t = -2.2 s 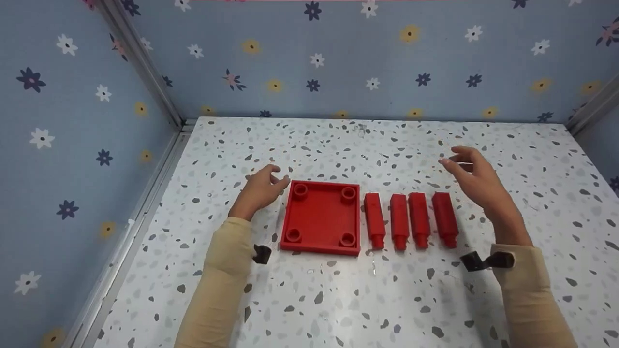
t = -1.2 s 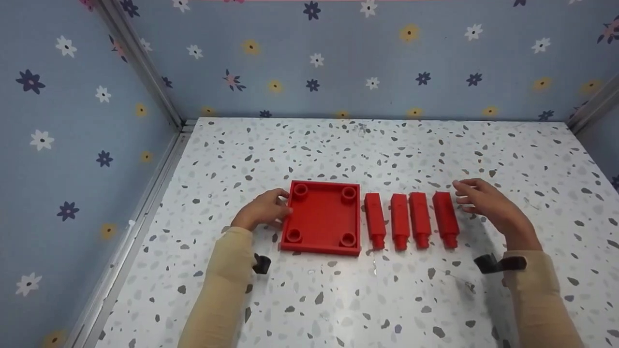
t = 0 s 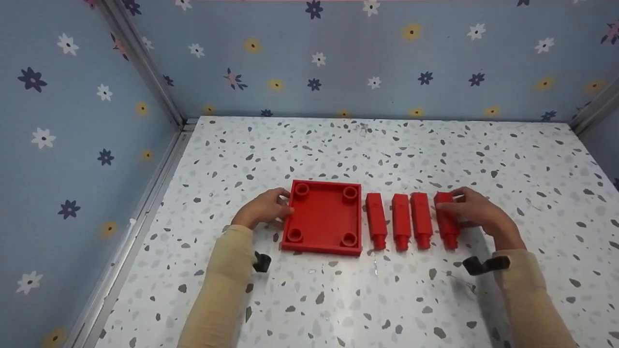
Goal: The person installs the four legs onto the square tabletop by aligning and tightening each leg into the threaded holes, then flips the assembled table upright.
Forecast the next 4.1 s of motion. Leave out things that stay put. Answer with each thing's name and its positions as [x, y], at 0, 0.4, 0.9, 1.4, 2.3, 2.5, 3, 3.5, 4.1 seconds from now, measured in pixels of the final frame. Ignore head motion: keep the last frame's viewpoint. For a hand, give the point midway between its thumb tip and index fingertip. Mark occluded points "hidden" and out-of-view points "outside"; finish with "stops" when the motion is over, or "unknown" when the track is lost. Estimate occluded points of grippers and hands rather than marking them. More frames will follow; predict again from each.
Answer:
red square table leg: [447, 218] [449, 218] [452, 211] [448, 200] [423, 178] [413, 175] [389, 168] [363, 168] [335, 170]
right hand: [435, 197] [438, 198] [449, 187] [448, 175] [424, 154] [414, 150] [389, 147] [363, 147] [333, 152]

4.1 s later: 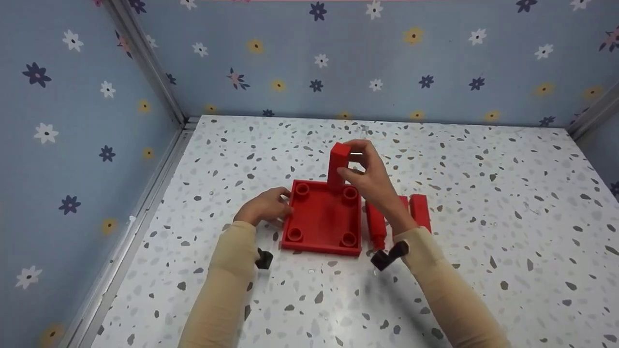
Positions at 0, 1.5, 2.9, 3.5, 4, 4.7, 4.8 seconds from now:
red square table leg: [337, 169] [302, 175] stops
right hand: [335, 152] [297, 157] [295, 159] [296, 151] [294, 155] stops

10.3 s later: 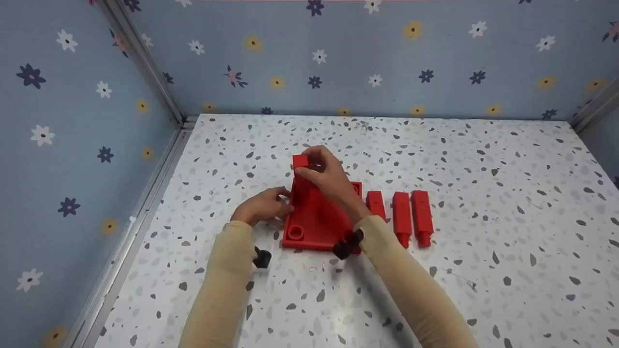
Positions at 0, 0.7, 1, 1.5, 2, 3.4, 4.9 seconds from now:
right hand: [293, 158] [295, 151] [293, 154] [292, 155] [294, 157] [292, 156] [341, 160]

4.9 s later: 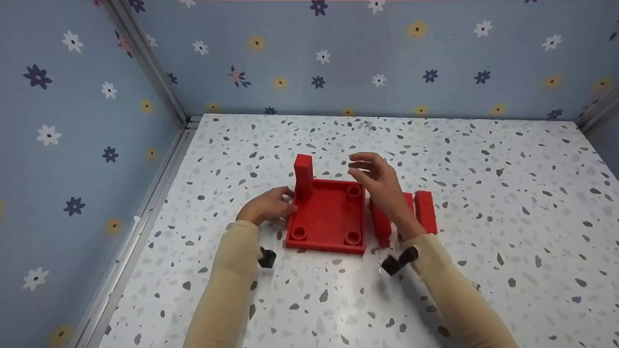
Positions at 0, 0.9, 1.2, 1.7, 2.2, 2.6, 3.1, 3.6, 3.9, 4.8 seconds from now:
right hand: [344, 160] [377, 161] [384, 165] [399, 166] [415, 168] [426, 173] [422, 182] [413, 192] [414, 195] [427, 187]

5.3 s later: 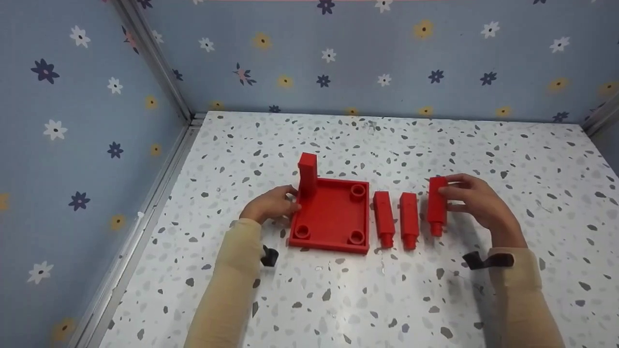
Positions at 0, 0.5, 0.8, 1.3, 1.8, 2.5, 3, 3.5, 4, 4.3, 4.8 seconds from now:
red square table leg: [437, 205] [434, 197] [431, 192] [423, 184] [411, 175] [392, 168] [381, 167] [370, 168] [364, 170] stops
right hand: [434, 180] [433, 170] [431, 165] [425, 156] [413, 149] [394, 145] [384, 146] [371, 149] [365, 152] [363, 156] [360, 156]

